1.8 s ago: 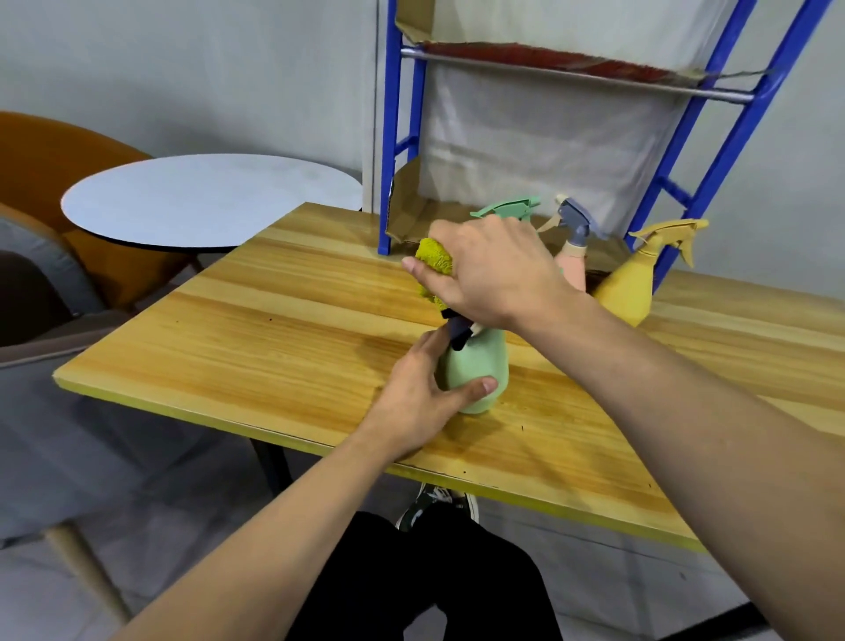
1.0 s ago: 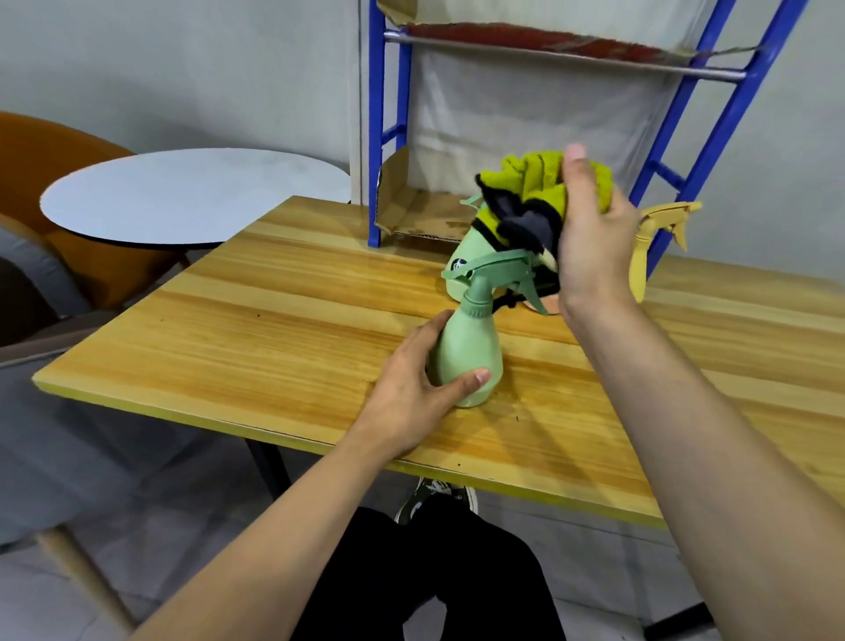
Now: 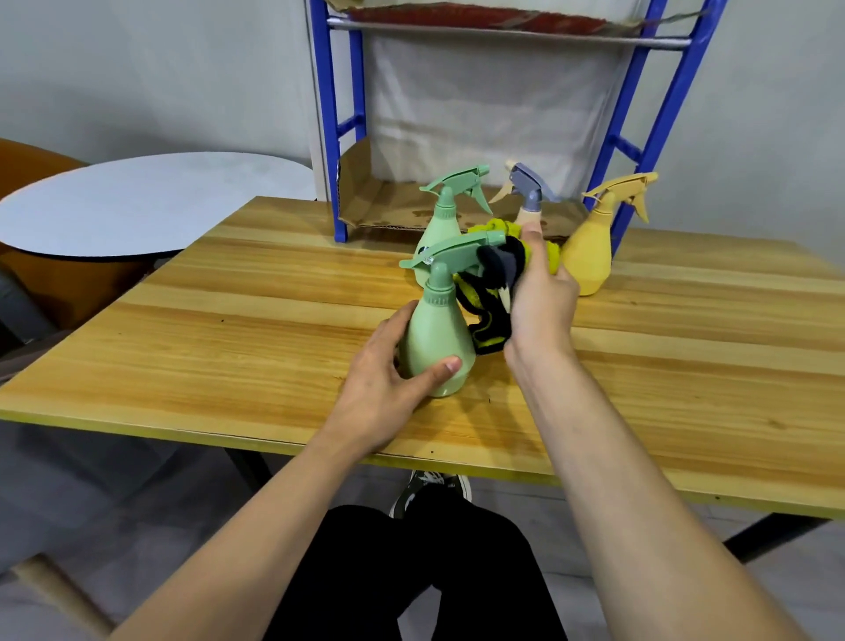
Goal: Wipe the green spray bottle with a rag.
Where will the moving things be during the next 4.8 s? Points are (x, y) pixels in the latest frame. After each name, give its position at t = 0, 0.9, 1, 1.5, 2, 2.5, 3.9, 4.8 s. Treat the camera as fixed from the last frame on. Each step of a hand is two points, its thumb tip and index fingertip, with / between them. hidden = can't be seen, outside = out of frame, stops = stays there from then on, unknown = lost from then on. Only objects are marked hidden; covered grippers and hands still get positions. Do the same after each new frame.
plain green spray bottle: (438, 326) (423, 321) (423, 321) (422, 323) (419, 321) (423, 324) (426, 313) (415, 325)
yellow-green rag with black trim: (499, 275) (506, 385) (497, 376) (465, 374) (451, 356) (459, 369) (457, 358) (464, 368)
left hand: (460, 359)/(419, 300) (408, 278)/(387, 239) (415, 259)/(407, 224) (416, 263)/(432, 250) (414, 262)/(423, 255) (424, 262)/(415, 265) (433, 315)/(430, 283) (401, 324)/(398, 284)
right hand: (520, 224)/(510, 230) (495, 389)/(501, 341) (494, 379)/(502, 332) (463, 367)/(476, 330) (460, 336)/(473, 306) (453, 372)/(480, 327) (463, 346)/(475, 298) (466, 383)/(478, 336)

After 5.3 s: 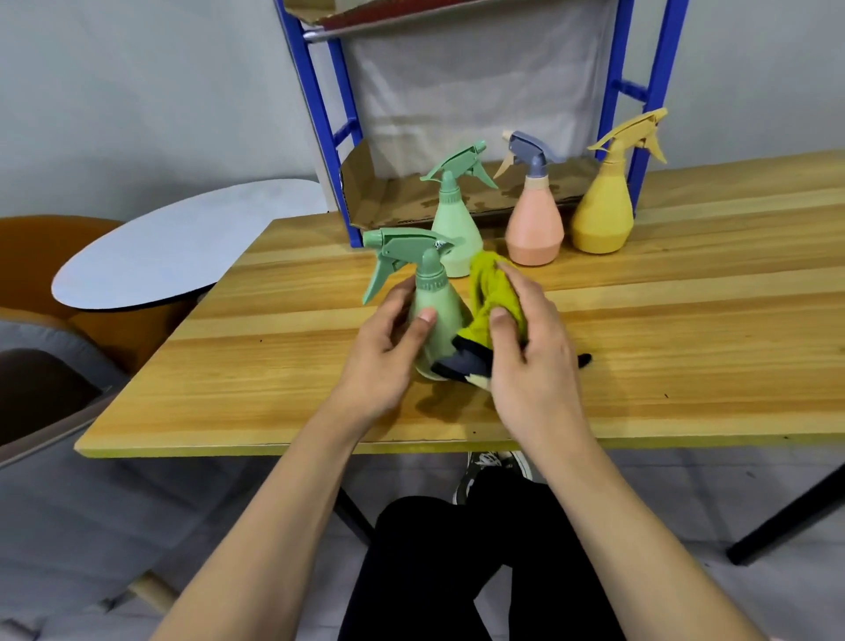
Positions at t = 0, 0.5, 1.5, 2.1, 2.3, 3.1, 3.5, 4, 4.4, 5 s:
plain green spray bottle: (440, 309) (420, 300) (425, 304) (416, 312) (419, 306) (411, 296) (415, 313) (440, 281) (440, 291) (417, 297)
yellow-green rag with black trim: (485, 311) (454, 308) (476, 348) (448, 315) (453, 330) (442, 320) (457, 349) (443, 371) stops
left hand: (429, 312)/(420, 281) (425, 311)/(417, 280) (445, 303)/(408, 285) (398, 307)/(404, 277) (407, 303)/(406, 278) (420, 290)/(419, 273) (409, 282)/(408, 273) (425, 251)/(415, 235) (441, 261)/(423, 249) (406, 259)/(397, 262)
right hand: (492, 310)/(494, 262) (464, 309)/(455, 265) (483, 358)/(477, 313) (450, 339)/(446, 291) (457, 338)/(456, 293) (436, 350)/(438, 293) (460, 361)/(460, 313) (449, 390)/(469, 351) stops

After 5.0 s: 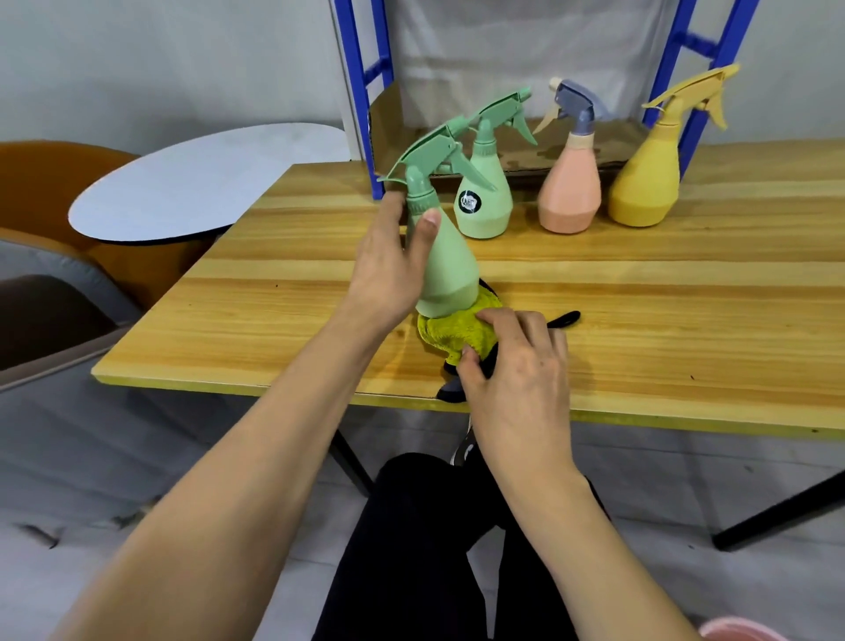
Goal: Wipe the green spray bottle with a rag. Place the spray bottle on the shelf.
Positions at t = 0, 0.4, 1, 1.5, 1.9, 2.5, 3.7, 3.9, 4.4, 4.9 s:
plain green spray bottle: (441, 251) (394, 248) (406, 266) (431, 275) (444, 253) (426, 233) stops
yellow-green rag with black trim: (458, 333) (455, 318) (441, 285) (472, 313) (516, 295) (497, 327) (198, 215) (233, 323) (241, 341) (234, 345)
left hand: (435, 208)/(425, 212) (382, 209)/(372, 208) (395, 239)/(392, 236) (426, 243)/(415, 231) (442, 220)/(417, 207) (460, 302)/(460, 330) (154, 225)/(120, 203) (205, 360)/(191, 324) (236, 395)/(238, 366) (257, 391)/(238, 376)
right hand: (469, 352)/(485, 315) (450, 340)/(477, 283) (449, 261)/(450, 241) (479, 271)/(485, 295) (506, 269)/(528, 254) (508, 331)/(519, 307) (187, 177)/(194, 170) (233, 318)/(230, 305) (294, 348)/(285, 339) (283, 379)/(270, 349)

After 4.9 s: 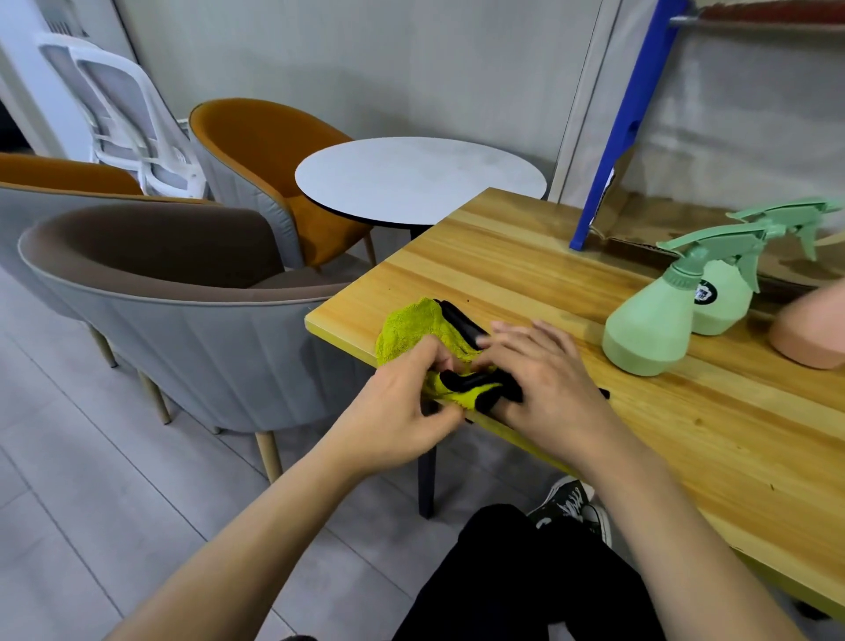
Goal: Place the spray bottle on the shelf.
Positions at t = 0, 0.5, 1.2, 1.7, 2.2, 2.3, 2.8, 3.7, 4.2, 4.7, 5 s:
plain green spray bottle: (657, 313) (657, 313) (657, 313) (657, 313) (657, 313) (657, 313) (653, 301) (806, 127) outside outside outside
green spray bottle with black sticker: (726, 287) (726, 287) (726, 287) (726, 287) (726, 287) (726, 287) (721, 273) outside outside outside outside
yellow-green rag with black trim: (433, 346) (424, 337) (430, 316) (431, 309) (402, 326) stops
left hand: (457, 404)/(450, 384) (382, 313)/(366, 311) (412, 329)/(416, 312) (442, 347)/(432, 315) (628, 338)/(617, 294) (654, 328)/(641, 273) (696, 314)/(632, 277) (837, 185)/(779, 104) outside outside outside
right hand: (477, 401)/(470, 366) (450, 310)/(465, 259) (462, 320)/(455, 299) (520, 322)/(514, 288) (719, 352)/(709, 340) (741, 338)/(743, 322) (683, 271)/(766, 264) outside outside outside outside

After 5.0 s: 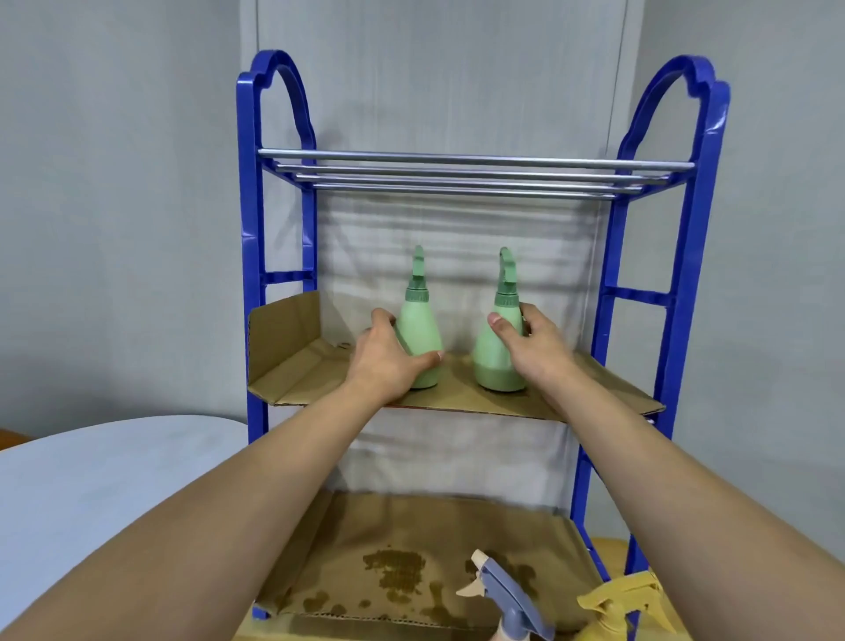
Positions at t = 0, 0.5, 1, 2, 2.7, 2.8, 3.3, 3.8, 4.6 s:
pink spray bottle: (510, 626) (510, 626) (510, 626) (510, 626) (510, 626) (510, 626) (508, 635) (487, 632) (399, 523)
yellow spray bottle: (610, 624) (610, 624) (610, 624) (610, 624) (610, 624) (610, 624) outside (598, 637) (492, 530)
left hand: (444, 353)/(395, 323) (428, 362)/(392, 324) (428, 361)/(390, 326) (431, 361)/(382, 320) (456, 611)/(455, 569) outside/(468, 616) outside outside/(469, 627) (407, 575)/(386, 509)
right hand: (492, 310)/(502, 307) (492, 351)/(520, 311) (482, 361)/(521, 319) (485, 360)/(534, 311) (613, 565)/(615, 534) (640, 631)/(641, 611) outside outside/(626, 622) (485, 562)/(508, 511)

